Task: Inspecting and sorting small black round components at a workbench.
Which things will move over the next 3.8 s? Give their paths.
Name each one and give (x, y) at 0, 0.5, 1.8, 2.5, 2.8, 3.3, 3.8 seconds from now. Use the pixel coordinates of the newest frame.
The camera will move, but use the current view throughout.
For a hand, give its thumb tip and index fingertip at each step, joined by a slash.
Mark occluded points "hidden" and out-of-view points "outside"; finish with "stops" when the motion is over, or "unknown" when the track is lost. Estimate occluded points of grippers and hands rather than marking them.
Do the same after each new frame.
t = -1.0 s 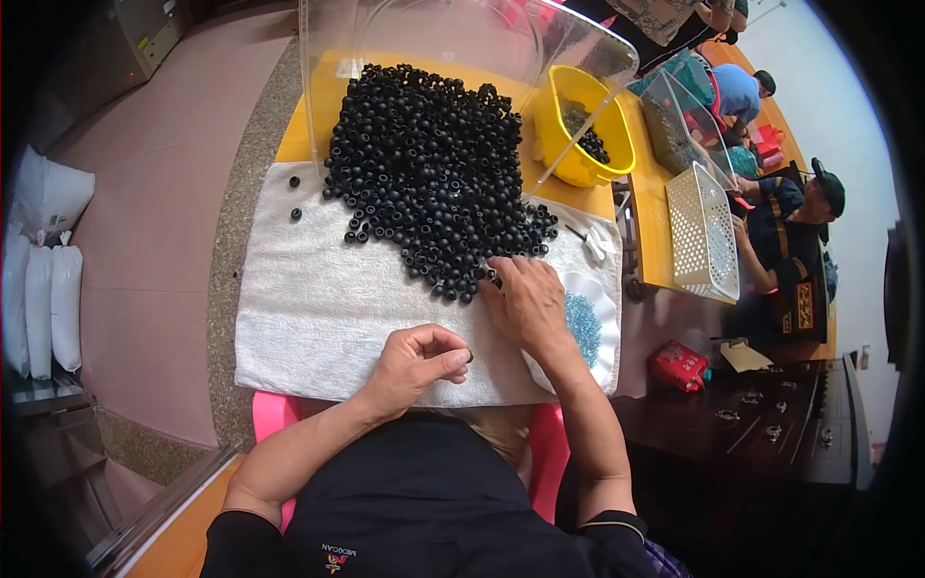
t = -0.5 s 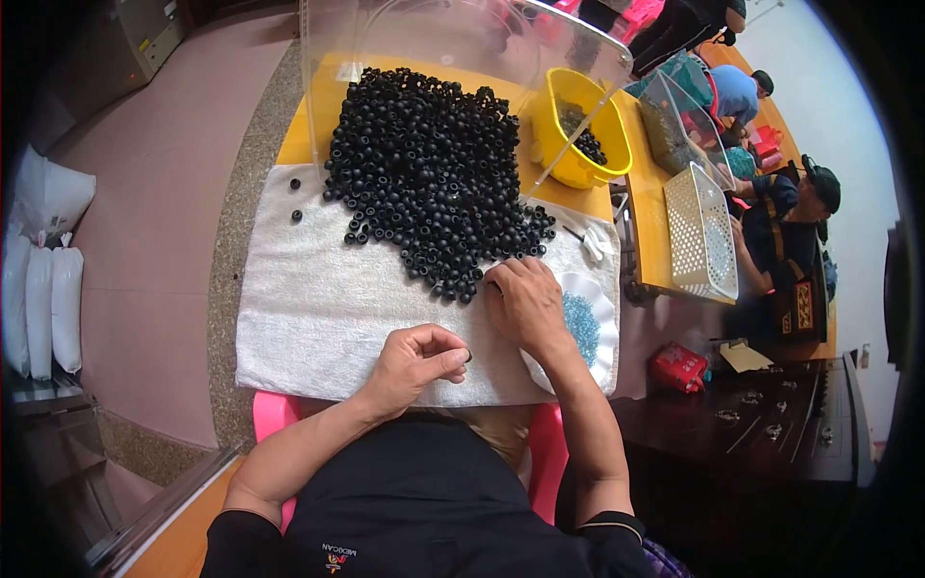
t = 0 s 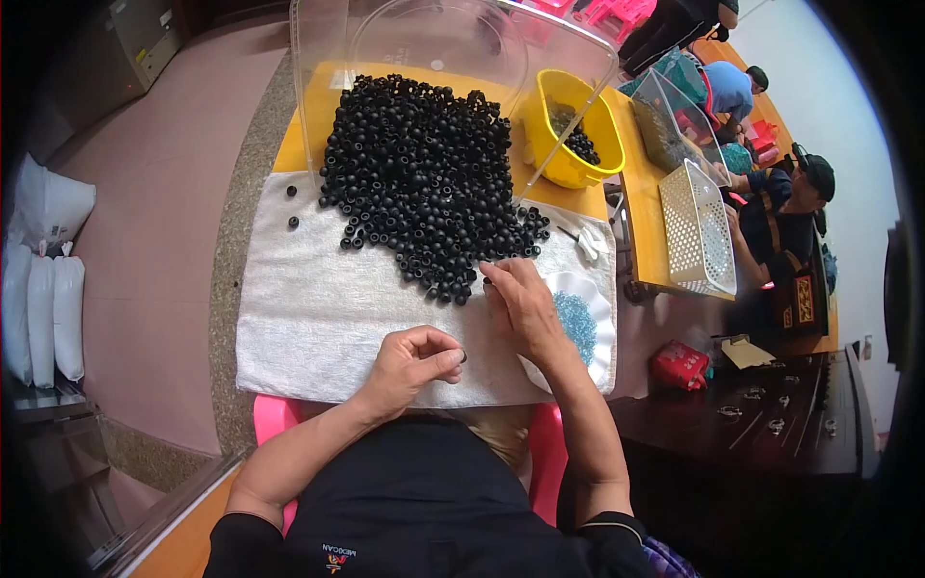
small bunch of black round components: (487, 282) (478, 303) (501, 296) stops
right hand: (496, 292)/(488, 274) (482, 312)/(475, 297) (465, 336)/(467, 328) (472, 356)/(473, 344) stops

